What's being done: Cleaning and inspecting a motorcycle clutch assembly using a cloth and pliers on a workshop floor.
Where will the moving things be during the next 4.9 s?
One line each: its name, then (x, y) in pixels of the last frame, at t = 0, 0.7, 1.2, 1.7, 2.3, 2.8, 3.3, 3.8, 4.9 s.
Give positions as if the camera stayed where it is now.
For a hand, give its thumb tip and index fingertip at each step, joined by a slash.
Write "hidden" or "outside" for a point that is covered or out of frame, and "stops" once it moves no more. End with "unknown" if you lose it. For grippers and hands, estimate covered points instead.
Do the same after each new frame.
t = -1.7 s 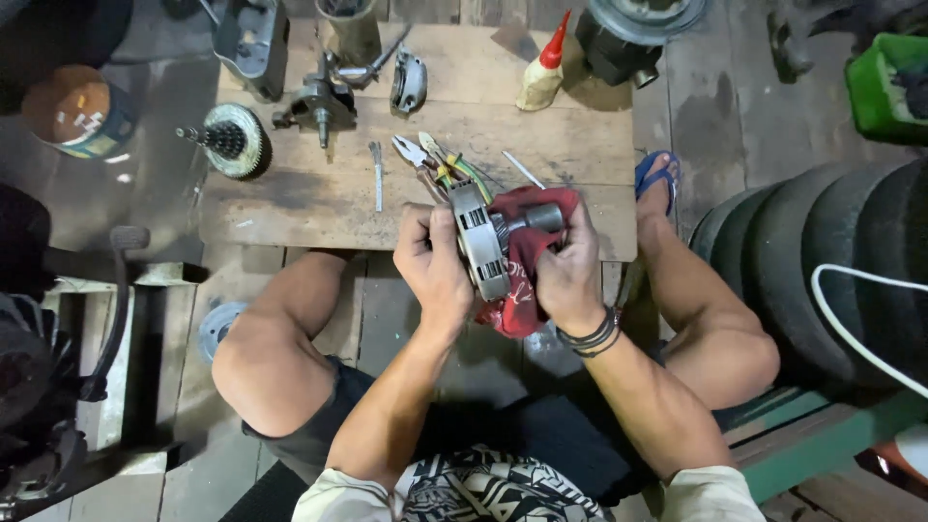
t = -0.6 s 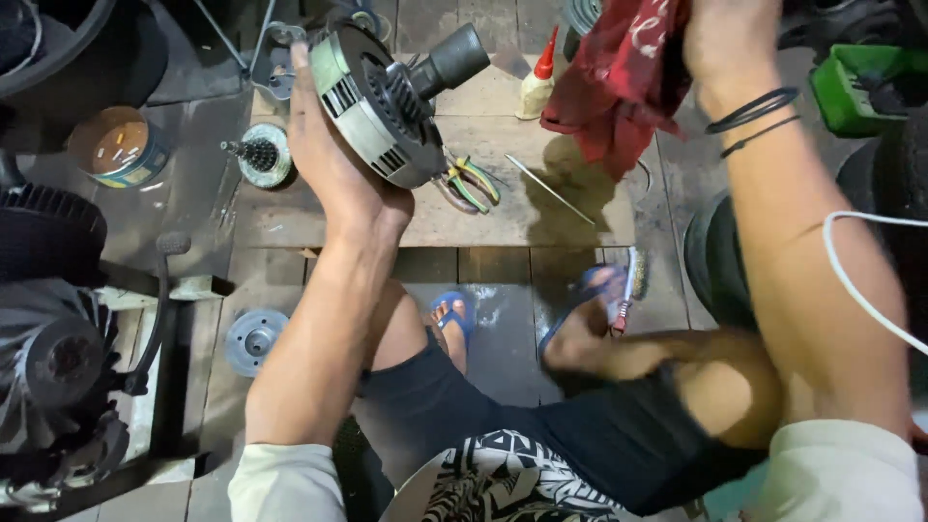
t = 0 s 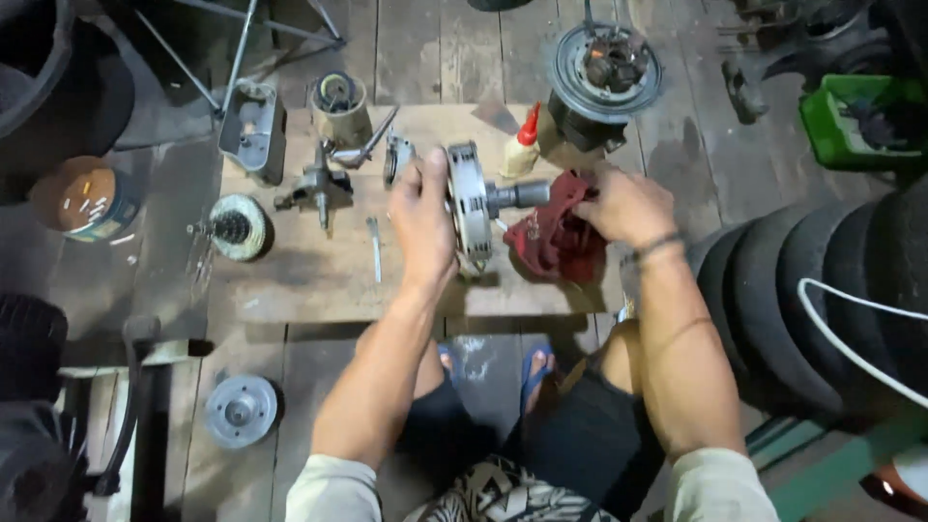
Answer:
round metal clutch assembly: (468, 203) (477, 200) (481, 205) (482, 199) (500, 202) (504, 196) (515, 158) (525, 158) (539, 148)
cylindrical metal socket: (531, 194) hidden hidden (523, 200) (536, 201) (541, 195) (546, 189) (545, 195) (552, 199)
metal shaft tool with crossbar: hidden (460, 202) (463, 209) (463, 194) (475, 203) (478, 198) (493, 143) (494, 137) (520, 121)
left hand: (437, 154)/(444, 188) (455, 157)/(457, 190) (458, 164)/(459, 198) (463, 152)/(466, 185) (482, 161)/(481, 182) (475, 155)/(480, 176) (515, 200)/(486, 159) (508, 193)/(494, 177) (513, 178)/(500, 173)
right hand: (568, 208)/(594, 181) (486, 211)/(501, 188) (494, 220)/(500, 192) (502, 219)/(499, 185) (513, 217)/(511, 189) (518, 199)/(517, 183) (531, 167)/(534, 167) (538, 170)/(532, 161) (550, 171)/(547, 164)

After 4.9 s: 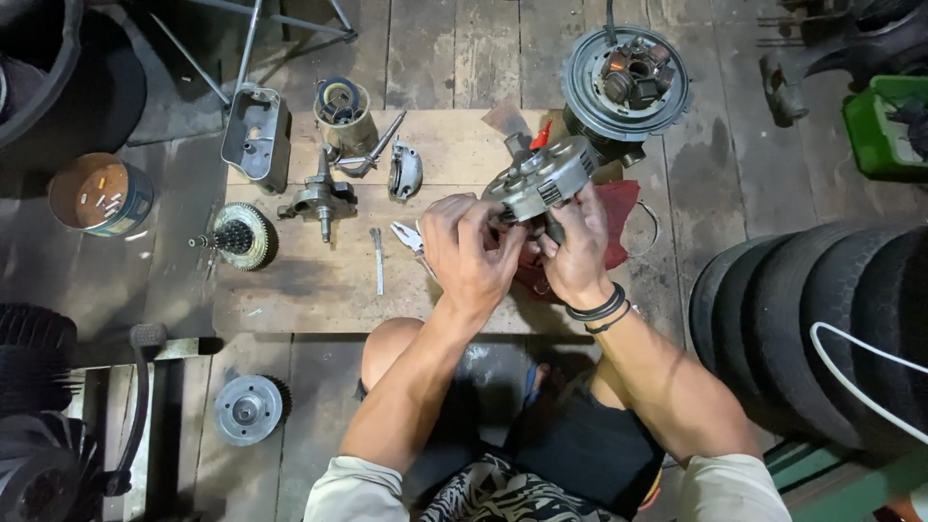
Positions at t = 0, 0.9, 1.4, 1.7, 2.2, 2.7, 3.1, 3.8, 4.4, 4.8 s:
round metal clutch assembly: (539, 178) (552, 180) (556, 188) (565, 200) (558, 195) (554, 193) (506, 275) (491, 302) (481, 258) (488, 315)
cylindrical metal socket: (554, 229) (556, 232) hidden hidden hidden hidden (544, 274) hidden hidden hidden
metal shaft tool with crossbar: (519, 149) (534, 148) (532, 156) (542, 173) (533, 163) (527, 163) (475, 276) hidden hidden hidden
left hand: (509, 213)/(494, 209) (502, 215)/(496, 206) (498, 226)/(491, 210) (508, 236)/(494, 221) (507, 231)/(502, 210) (524, 245)/(507, 205) (488, 323)/(489, 262) (488, 308)/(487, 290) (462, 231)/(456, 243) (485, 341)/(478, 321)
right hand: (551, 200)/(549, 191) (553, 199)/(560, 190) (561, 211)/(577, 190) (566, 224)/(589, 183) (558, 219)/(572, 190) (559, 211)/(562, 194) (525, 299)/(502, 264) (491, 317)/(479, 307) (497, 266)/(495, 256) (490, 327)/(496, 313)

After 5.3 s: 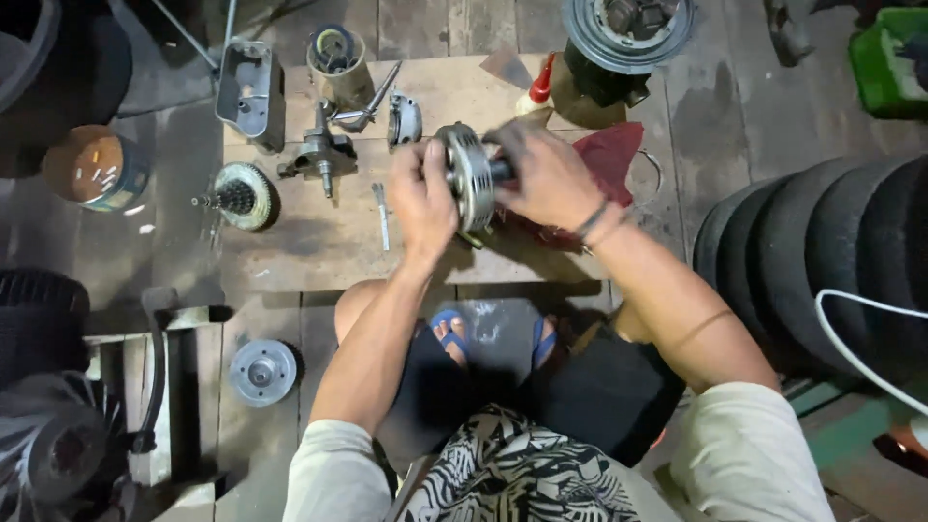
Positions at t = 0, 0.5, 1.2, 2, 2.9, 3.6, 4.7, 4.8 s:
round metal clutch assembly: (467, 178) (441, 177) (502, 196) (502, 189) (495, 193) (478, 193) (444, 180) (449, 185)
red cloth: (597, 174) (548, 203) (546, 241) (573, 204) (562, 235) (539, 254) (526, 211) (513, 219)
cylindrical metal socket: (502, 170) (493, 161) hidden hidden (529, 191) (513, 182) (505, 170) (504, 174)
left hand: (432, 152)/(441, 167) (401, 151)/(417, 169) (491, 171)/(484, 179) (487, 150)/(482, 171) (466, 151)/(472, 176) (449, 153)/(458, 178) (406, 136)/(420, 155) (413, 138)/(425, 158)
right hand: (496, 196)/(499, 153) (558, 166)/(568, 171) (525, 227)/(528, 182) (529, 208)/(545, 185) (539, 210)/(538, 190) (525, 205)/(528, 178) (539, 148)/(534, 156) (509, 177)/(517, 176)

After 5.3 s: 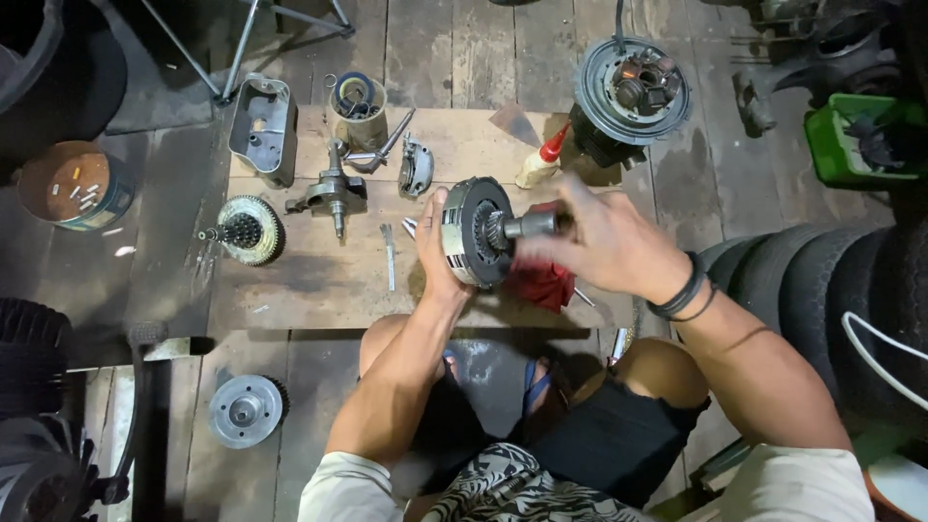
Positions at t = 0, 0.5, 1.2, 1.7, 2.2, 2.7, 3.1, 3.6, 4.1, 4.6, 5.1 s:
cylindrical metal socket: (538, 225) (535, 226) (532, 218) (552, 211) (546, 209) (546, 206) (533, 201) (529, 201) (542, 203) (540, 203) (531, 205)
left hand: (441, 189)/(457, 201) (437, 188)/(452, 203) (447, 191)/(458, 216) (451, 194)/(463, 219) (445, 193)/(457, 216) (448, 188)/(462, 213) (443, 191)/(455, 207) (435, 188)/(449, 200) (440, 186)/(450, 211) stops
right hand: (523, 258)/(530, 192) (524, 236)/(523, 217) (525, 208)/(530, 222) (529, 237)/(526, 209) (530, 218)/(529, 196) (528, 202)/(525, 207) (516, 224)/(517, 192) (515, 207)/(526, 193) (521, 222)/(517, 193) (512, 227)/(518, 180) (527, 222)/(540, 220)

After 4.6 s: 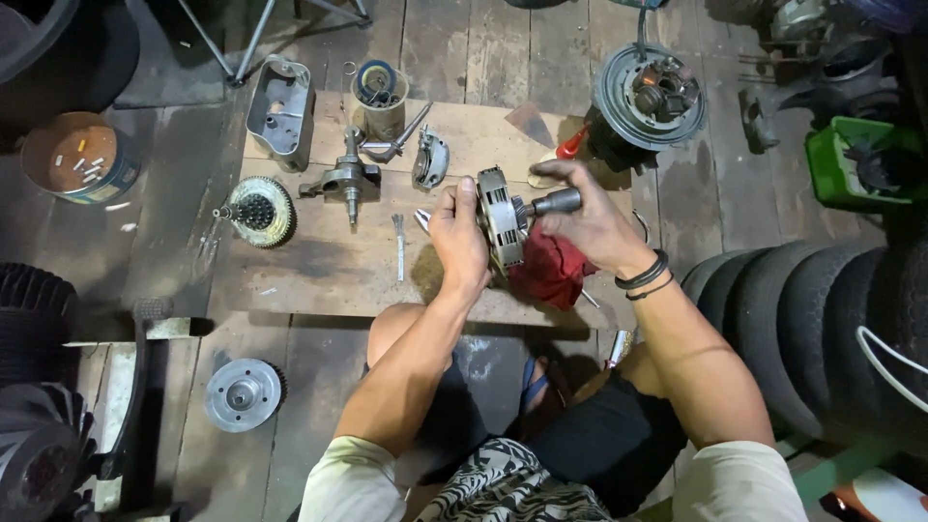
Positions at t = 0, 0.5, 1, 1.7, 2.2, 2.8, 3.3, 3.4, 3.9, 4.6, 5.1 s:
round metal clutch assembly: (500, 219) (499, 216) (493, 220) (490, 218) (471, 209) (476, 203) (528, 215) (535, 217) (559, 212) (549, 186) (598, 184)
cylindrical metal socket: (563, 200) (553, 202) (565, 209) (549, 204) (556, 196) hidden hidden hidden hidden hidden (521, 198)
metal shaft tool with crossbar: hidden hidden hidden hidden (499, 198) (507, 193) (501, 206) (500, 209) (494, 223) (306, 252) (305, 257)
left hand: (465, 182)/(475, 204) (468, 170)/(479, 197) (460, 168)/(468, 197) (458, 173)/(470, 188) (442, 177)/(462, 182) (440, 176)/(461, 173) (508, 173)/(510, 201) (511, 174)/(513, 198) (512, 198)/(510, 199) (320, 245)/(309, 244) (324, 244)/(286, 246)
right hand: (534, 223)/(541, 177) (547, 218)/(561, 217) (550, 225)/(547, 212) (549, 204)/(544, 182) (545, 211)/(546, 189) (516, 179)/(522, 135) (511, 263)/(529, 162) (518, 267)/(536, 165) (533, 266)/(558, 162) (554, 180)/(560, 139) (667, 162)/(581, 151)

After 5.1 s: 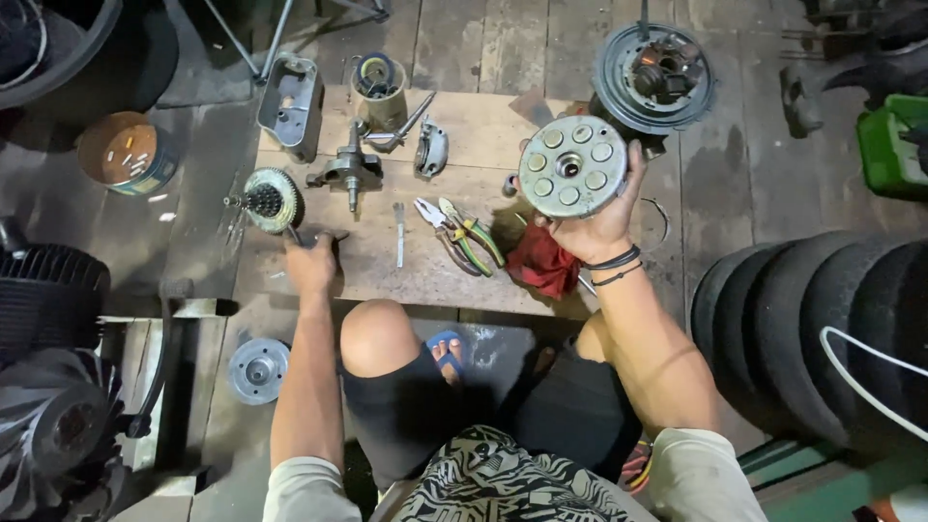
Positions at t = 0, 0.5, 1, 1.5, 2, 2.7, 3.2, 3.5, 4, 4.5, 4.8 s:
round metal clutch assembly: (571, 167) (594, 169) (596, 182) (593, 186) (601, 181) (584, 185) (584, 185) (587, 186) (576, 205) (542, 215) (534, 213)
left hand: (326, 230)/(293, 232) (421, 208)/(409, 182) (587, 224)/(589, 182) (583, 217)/(583, 179) (592, 228)/(592, 171) (570, 215)/(563, 177) (555, 214)/(540, 162) (503, 165)/(498, 154) (488, 166)/(485, 173) (544, 224)/(523, 152) (545, 264)/(541, 170)
right hand: (638, 142)/(556, 134) (663, 150)/(582, 147) (655, 179)/(594, 154) (649, 180)/(588, 162) (659, 172)/(600, 151) (640, 165)/(579, 165) (651, 166)/(577, 167) (650, 158)/(573, 168) (642, 159)/(549, 154) (591, 172)/(537, 173) (581, 184)/(528, 178)

